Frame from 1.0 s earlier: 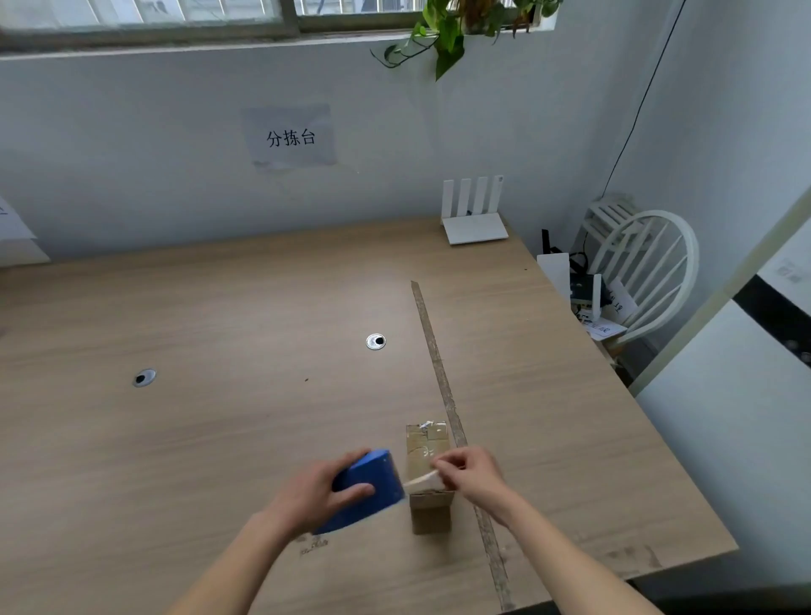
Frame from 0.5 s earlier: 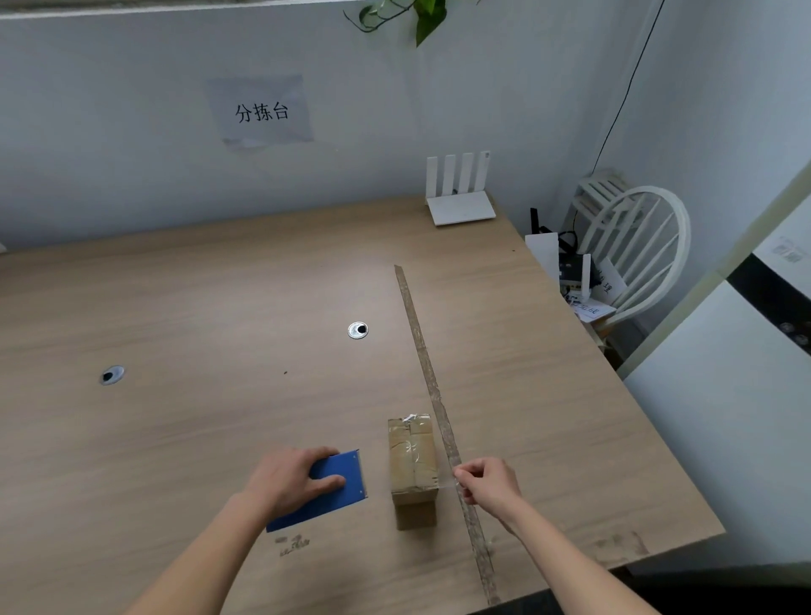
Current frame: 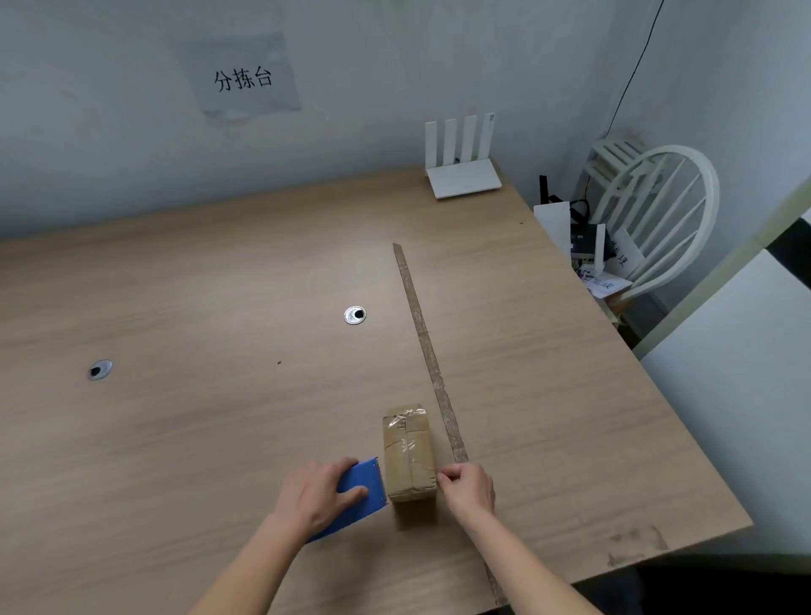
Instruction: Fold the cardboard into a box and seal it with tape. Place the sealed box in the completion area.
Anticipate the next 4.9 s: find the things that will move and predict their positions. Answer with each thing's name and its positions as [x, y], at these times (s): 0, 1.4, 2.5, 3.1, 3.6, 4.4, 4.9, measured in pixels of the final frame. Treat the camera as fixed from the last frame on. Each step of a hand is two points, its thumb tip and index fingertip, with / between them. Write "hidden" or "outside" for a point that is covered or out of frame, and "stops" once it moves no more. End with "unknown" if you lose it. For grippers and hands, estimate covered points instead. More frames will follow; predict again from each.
small brown cardboard box: [409, 457] [401, 464] [275, 246] outside hidden outside outside
blue tape dispenser: [351, 497] [320, 507] hidden hidden hidden hidden hidden
left hand: [366, 484]/[360, 457] [401, 476]/[387, 445] [327, 309]/[187, 166] outside unknown
right hand: [439, 476]/[438, 472] [418, 467]/[424, 452] [351, 297]/[345, 89] outside unknown

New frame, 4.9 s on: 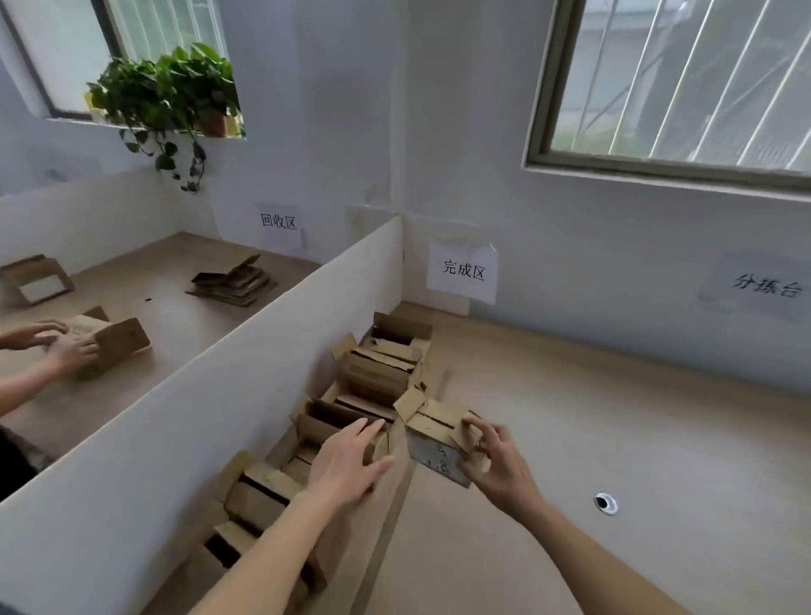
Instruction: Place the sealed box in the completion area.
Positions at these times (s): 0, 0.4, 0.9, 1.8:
small brown cardboard box: [440, 439] [458, 377] [457, 363] [463, 355]
left hand: [396, 454]/[381, 415] [438, 386]/[434, 358] [458, 373]/[455, 353] [478, 357]/[473, 338]
right hand: [456, 464]/[462, 420] [475, 397]/[479, 364] [469, 378]/[473, 355] [497, 367]/[508, 347]

